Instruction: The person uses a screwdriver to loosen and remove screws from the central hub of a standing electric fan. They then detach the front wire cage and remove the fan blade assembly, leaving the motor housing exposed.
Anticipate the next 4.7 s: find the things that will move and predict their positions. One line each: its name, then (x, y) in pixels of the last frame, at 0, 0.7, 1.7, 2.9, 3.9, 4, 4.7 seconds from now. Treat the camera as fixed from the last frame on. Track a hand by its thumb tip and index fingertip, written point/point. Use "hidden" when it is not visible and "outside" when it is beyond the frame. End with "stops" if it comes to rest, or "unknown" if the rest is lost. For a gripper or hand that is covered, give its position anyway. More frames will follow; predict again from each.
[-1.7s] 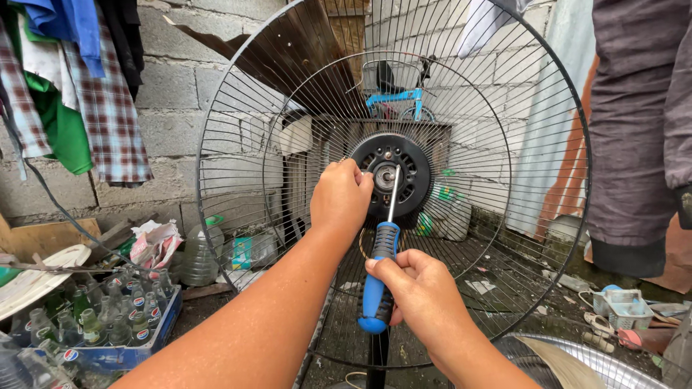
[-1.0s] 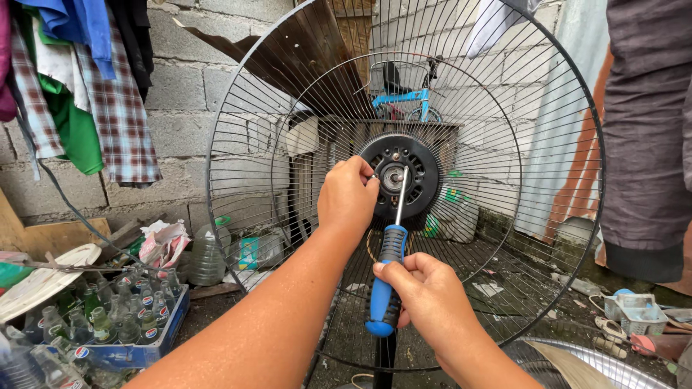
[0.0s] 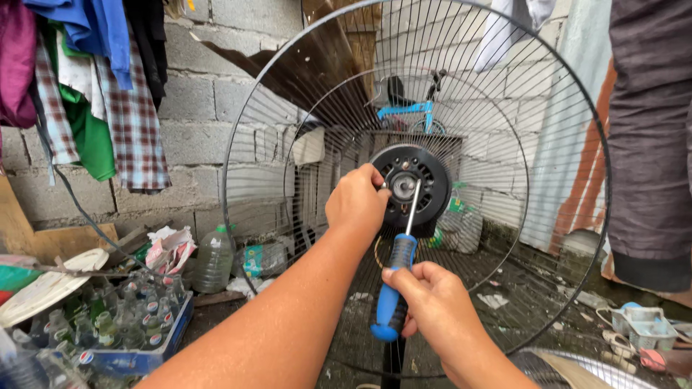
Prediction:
blue and black screwdriver: (402, 257) (397, 259) (403, 249) (436, 227) (439, 205) (442, 195) (425, 214)
left hand: (387, 191)/(376, 183) (383, 181)/(372, 189) (378, 199)/(371, 204) (404, 168)/(402, 196) (411, 169)/(410, 193) (399, 172)/(416, 192) (410, 182)/(429, 192)
right hand: (385, 263)/(394, 288) (382, 268)/(390, 292) (392, 256)/(395, 277) (454, 218)/(431, 239) (459, 195)/(425, 206) (463, 183)/(428, 192) (413, 177)/(411, 200)

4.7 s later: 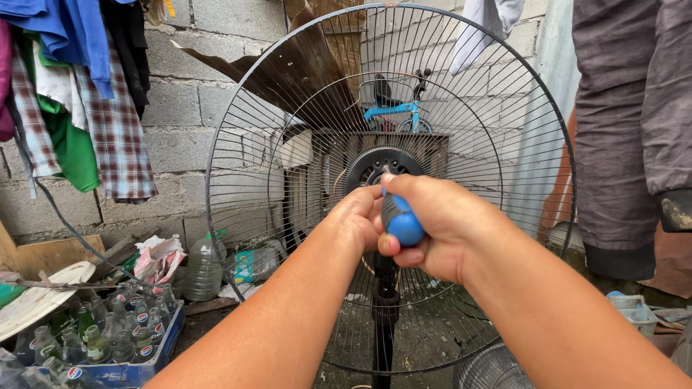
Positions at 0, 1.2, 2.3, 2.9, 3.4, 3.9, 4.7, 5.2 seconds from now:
blue and black screwdriver: (397, 212) (412, 168) (399, 195) (384, 164) (388, 179) (399, 183) (390, 189) (388, 186)
left hand: (388, 183)/(405, 192) (395, 184)/(403, 192) (393, 156)/(392, 198) (379, 153)/(394, 167) (374, 154)/(377, 185) (377, 156)/(382, 202) (383, 158)/(387, 196) (370, 169)/(375, 193)
right hand: (384, 178)/(383, 199) (415, 138)/(392, 168) (406, 158)/(378, 198) (407, 136)/(369, 171) (415, 163)/(371, 186) (410, 141)/(385, 184) (399, 146)/(365, 181) (409, 159)/(373, 191)

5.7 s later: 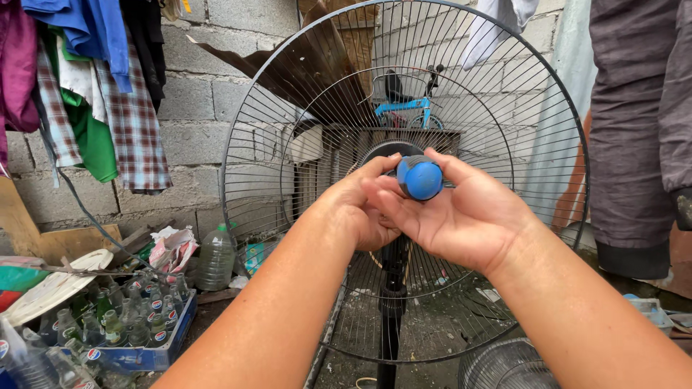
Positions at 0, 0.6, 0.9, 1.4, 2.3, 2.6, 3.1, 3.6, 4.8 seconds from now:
blue and black screwdriver: (415, 175) (407, 181) (414, 182) (406, 184) (410, 196) (414, 199) (413, 190) (410, 189) (391, 190)
left hand: (395, 150)/(383, 181) (393, 146)/(382, 194) (401, 140)/(398, 197) (387, 163)/(407, 179) (391, 175)/(418, 196) (407, 167)/(401, 207) (391, 166)/(398, 196) (397, 157)/(400, 196) (392, 153)/(420, 181)
right hand: (433, 151)/(396, 171) (424, 141)/(388, 184) (420, 134)/(398, 185) (432, 160)/(397, 177) (423, 154)/(398, 190) (431, 137)/(383, 198) (427, 153)/(399, 187) (433, 178)/(396, 186) (423, 178)/(394, 195)

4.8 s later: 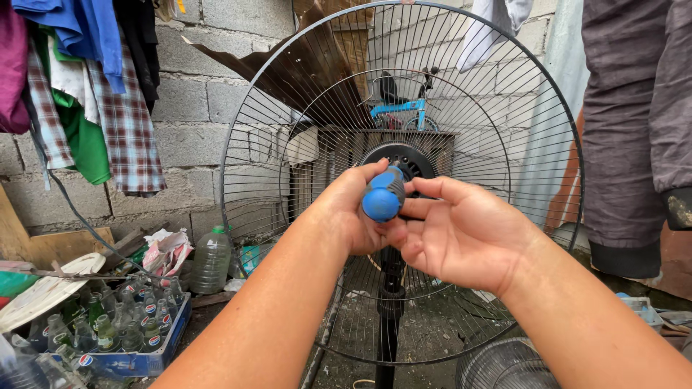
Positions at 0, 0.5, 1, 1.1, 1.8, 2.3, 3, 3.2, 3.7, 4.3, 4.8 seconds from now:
blue and black screwdriver: (386, 190) (407, 191) (409, 211) (411, 191) (410, 203) (422, 183) (421, 193) (412, 190) (405, 193) (406, 185) (407, 196)
left hand: (387, 154)/(414, 181) (385, 174)/(403, 202) (402, 164)/(408, 212) (395, 157)/(411, 196) (389, 150)/(405, 204) (392, 160)/(425, 198) (398, 159)/(405, 201) (397, 156)/(407, 193) (394, 149)/(388, 200) (382, 153)/(400, 203) (385, 170)/(407, 192)
right hand: (418, 179)/(389, 196) (422, 156)/(393, 195) (408, 167)/(394, 207) (428, 165)/(393, 193) (408, 156)/(398, 204) (442, 144)/(415, 195) (437, 142)/(402, 199) (447, 164)/(399, 196) (415, 146)/(388, 202) (423, 148)/(395, 198) (424, 172)/(392, 197)

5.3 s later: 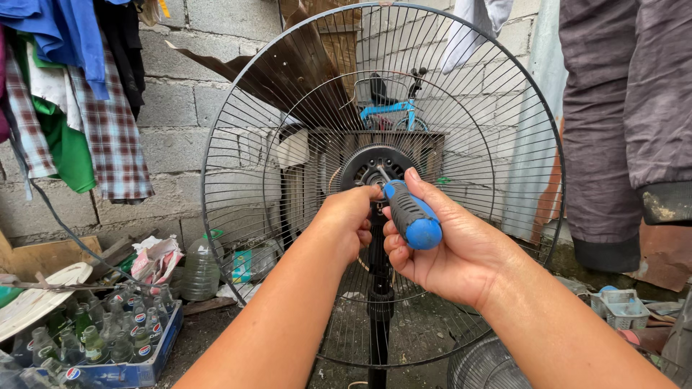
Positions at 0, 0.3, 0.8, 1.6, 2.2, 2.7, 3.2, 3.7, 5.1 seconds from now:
blue and black screwdriver: (404, 205) (408, 203) (423, 211) (444, 224) (437, 225) (437, 226) (423, 251) (433, 264) (463, 291)
small metal screw: (379, 166) (379, 166) (379, 166) (385, 168) (343, 163) hidden hidden hidden hidden
left hand: (378, 184)/(380, 199) (369, 179)/(367, 159) (377, 175)/(372, 167) (385, 169)/(367, 173) (332, 162)/(338, 174) (343, 191)/(359, 197) (418, 204)/(437, 220) (421, 229)/(438, 236) (453, 253)/(468, 255)
right hand: (415, 168)/(392, 210) (421, 167)/(395, 211) (440, 179)/(408, 219) (448, 199)/(426, 230) (440, 204)/(417, 229) (439, 208)/(418, 232) (442, 227)/(420, 254) (456, 260)/(458, 263) (495, 268)/(491, 279)

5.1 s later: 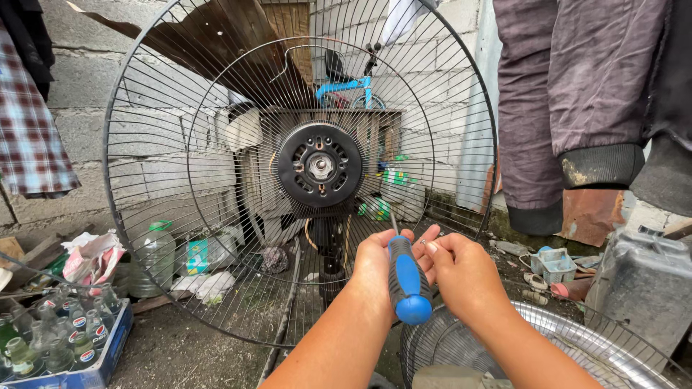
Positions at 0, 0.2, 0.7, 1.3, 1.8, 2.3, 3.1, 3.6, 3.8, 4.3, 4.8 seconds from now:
blue and black screwdriver: (403, 268) (409, 271) (455, 314) outside (491, 379) (499, 384) (489, 347) (464, 332) (453, 317) (432, 294) (427, 293)
left hand: (393, 232)/(407, 232) (397, 230)/(411, 235) (467, 266)/(479, 290) (507, 359)/(509, 377) (492, 374)/(486, 385) outside (494, 326)/(495, 355) (464, 300)/(464, 306) (383, 285)/(372, 259) (210, 276)/(131, 251) (216, 267)/(140, 247)
right hand: (431, 244)/(429, 254) (438, 242)/(432, 254) (482, 286)/(468, 295) (518, 370)/(509, 375) outside outside (509, 366)/(485, 369) (459, 343)/(445, 340) (428, 324)/(435, 329) (407, 294)/(427, 291) (405, 293)/(431, 290)

